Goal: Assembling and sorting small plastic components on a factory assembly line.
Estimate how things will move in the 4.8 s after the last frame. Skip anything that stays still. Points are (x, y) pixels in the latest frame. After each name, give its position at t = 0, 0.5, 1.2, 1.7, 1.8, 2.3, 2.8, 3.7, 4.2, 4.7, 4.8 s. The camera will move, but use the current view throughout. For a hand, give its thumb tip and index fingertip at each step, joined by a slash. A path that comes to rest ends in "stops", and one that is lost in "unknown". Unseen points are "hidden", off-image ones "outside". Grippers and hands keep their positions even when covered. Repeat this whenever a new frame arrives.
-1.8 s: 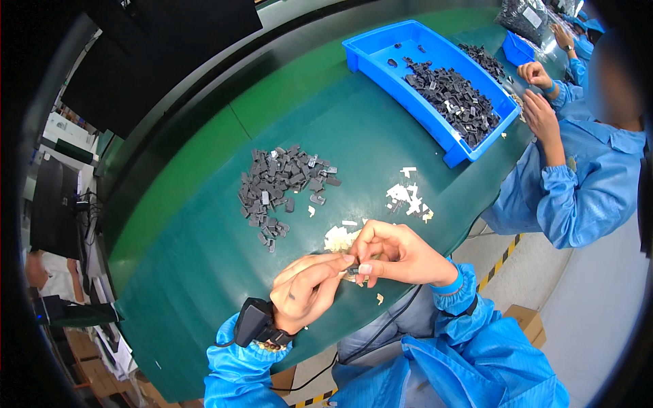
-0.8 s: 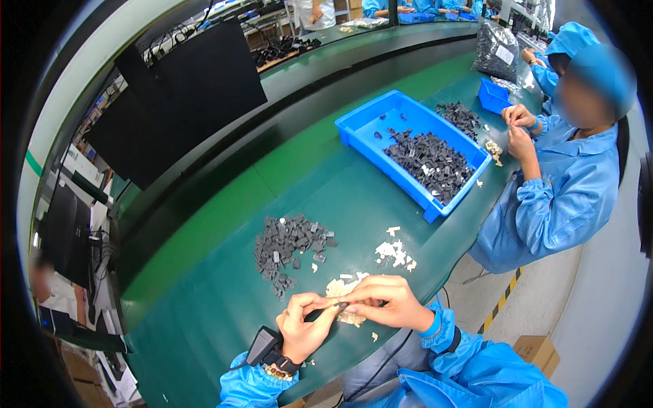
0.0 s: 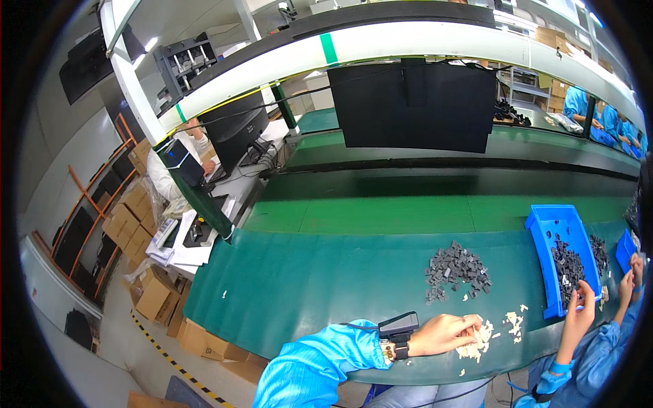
small black adhesive strip with paper backing: hidden hidden hidden hidden hidden (513, 312) (511, 312) (469, 325) stops
left hand: (474, 339)/(476, 327) (463, 339)/(466, 329) (461, 340)/(463, 330) (462, 340)/(465, 331) (462, 340)/(466, 331) (463, 342)/(467, 331) (463, 340)/(466, 331) (460, 328)/(463, 322) stops
right hand: (575, 295)/(579, 284) (526, 313)/(527, 307) (510, 316)/(514, 309) (510, 319)/(512, 313) (510, 319)/(512, 314) (514, 316)/(516, 309) (512, 317)/(514, 313) (474, 329)/(479, 321) (473, 325)/(476, 320) (471, 330)/(473, 325) (470, 331)/(473, 325)

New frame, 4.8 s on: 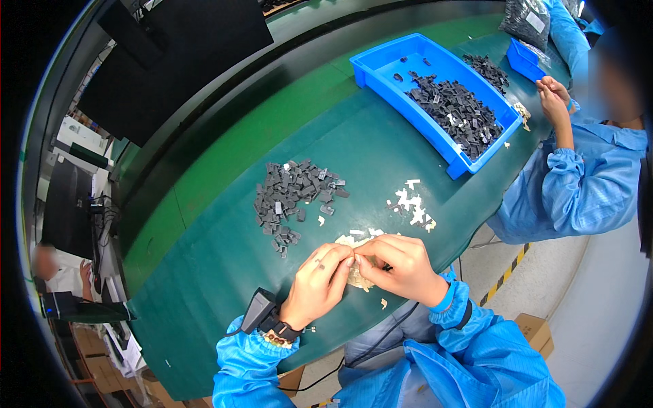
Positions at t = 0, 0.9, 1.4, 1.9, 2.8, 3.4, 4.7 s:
small black adhesive strip with paper backing: (354, 255) (359, 255) (359, 264) (361, 272) (360, 270) (383, 230) (366, 226)
left hand: (349, 258)/(349, 254) (343, 265)/(353, 259) (355, 272)/(348, 261) (357, 275)/(348, 267) (353, 272)/(349, 266) (304, 239)/(291, 238) (347, 261)/(345, 251)
right hand: (360, 258)/(358, 252) (366, 258)/(363, 256) (364, 269)/(359, 261) (366, 272)/(361, 264) (367, 270)/(363, 262) (382, 241)/(382, 239) (370, 251)/(364, 229)

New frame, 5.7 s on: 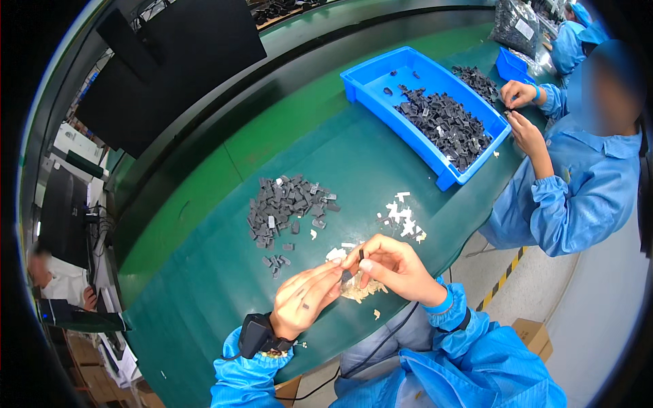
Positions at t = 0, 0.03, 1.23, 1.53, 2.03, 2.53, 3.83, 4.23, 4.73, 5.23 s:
small dark gray plastic cover: (346, 275) (347, 276) (348, 268) (349, 268) (349, 269) (349, 269) (367, 305) (353, 285) (346, 274) hidden
left hand: (337, 281)/(338, 269) (337, 281)/(338, 269) (336, 278)/(339, 264) (337, 277)/(340, 263) (337, 276)/(340, 264) (338, 276)/(340, 263) (350, 306)/(362, 299) (340, 292)/(342, 283) (341, 277)/(338, 270) (344, 268)/(336, 264)
right hand: (362, 267)/(359, 257) (362, 268)/(360, 262) (357, 267)/(355, 270) (357, 268)/(356, 270) (357, 267)/(356, 269) (357, 268)/(357, 270) (371, 310)/(361, 302) (365, 279)/(363, 270) (355, 278)/(348, 266) (456, 153)/(458, 139)

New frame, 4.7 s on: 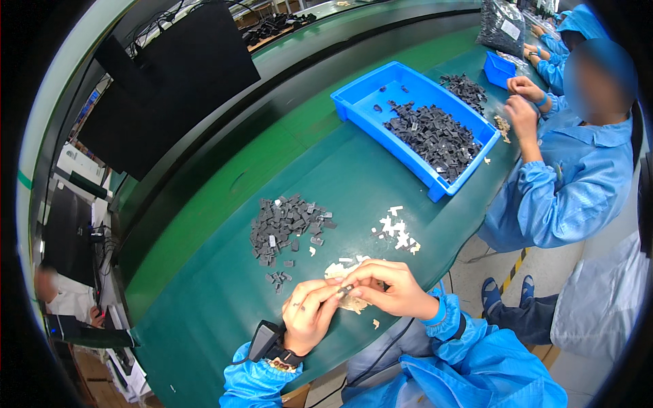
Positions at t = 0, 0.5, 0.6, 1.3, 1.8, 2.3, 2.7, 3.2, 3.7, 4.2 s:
left hand: (340, 293)/(336, 287) (343, 285)/(334, 281) (342, 285)/(335, 282) (347, 285)/(341, 280) (339, 282)/(336, 274) (335, 281)/(335, 272) (333, 281)/(331, 273) (334, 283)/(336, 277) (333, 285)/(335, 281) (338, 288)/(337, 283)
right hand: (353, 293)/(345, 283) (443, 167)/(444, 153) (421, 199)/(422, 191) (408, 231)/(404, 225) (351, 276)/(350, 271) (349, 275)/(351, 267) (351, 277)/(351, 274) (350, 281)/(345, 275) (355, 275)/(356, 272) (351, 280)/(352, 276)

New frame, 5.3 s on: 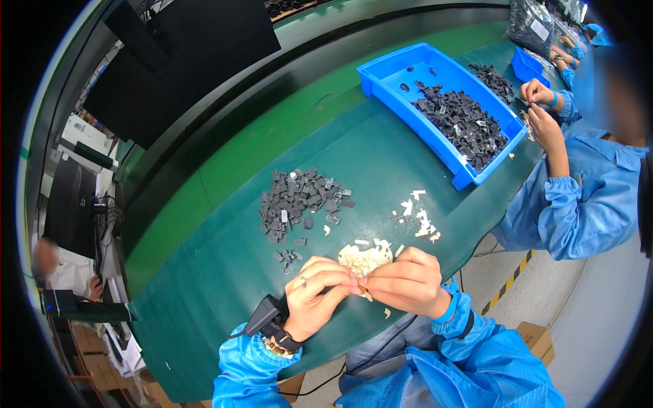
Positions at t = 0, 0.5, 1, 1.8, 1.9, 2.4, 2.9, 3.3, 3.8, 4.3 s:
small black adhesive strip with paper backing: (363, 290) (363, 290) (372, 264) (370, 256) (367, 261) (361, 263) (358, 265) (357, 267) hidden hidden
small dark gray plastic cover: hidden hidden hidden (336, 250) (347, 260) (352, 265) (354, 270) (355, 271) (366, 292) (361, 285)
left hand: (356, 285)/(353, 281) (354, 285)/(350, 281) (350, 277)/(345, 275) (326, 253)/(326, 247) (338, 264)/(337, 255) (341, 272)/(341, 264) (342, 277)/(346, 268) (343, 281)/(348, 269) (356, 294)/(333, 303) (351, 288)/(326, 287)
right hand: (371, 285)/(367, 279) (372, 286)/(367, 281) (375, 267)/(378, 261) (369, 265)/(372, 261) (368, 269)/(370, 266) (363, 269)/(364, 266) (363, 272)/(365, 265) (364, 274)/(365, 268) (372, 286)/(372, 277) (371, 286)/(365, 275)

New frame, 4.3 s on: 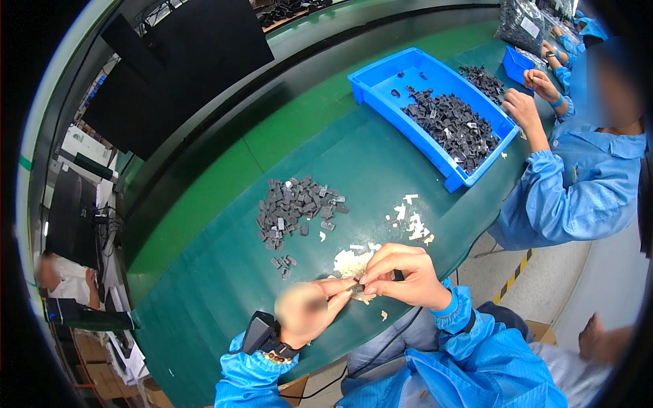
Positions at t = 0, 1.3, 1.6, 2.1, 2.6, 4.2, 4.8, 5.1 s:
small black adhesive strip with paper backing: hidden hidden hidden hidden (396, 217) (358, 275) stops
left hand: (348, 292)/(322, 291) (366, 291)/(360, 286) (367, 292)/(362, 288) (370, 292)/(362, 286) (368, 290)/(360, 285) (349, 284)/(351, 274) (353, 280)/(354, 271) (352, 279)/(355, 269)
right hand: (367, 289)/(361, 278) (422, 221)/(419, 213) (421, 220)/(420, 212) (404, 215)/(402, 202) (402, 220)/(403, 209) (364, 278)/(357, 271) (368, 276)/(365, 274) (366, 275)/(364, 271)

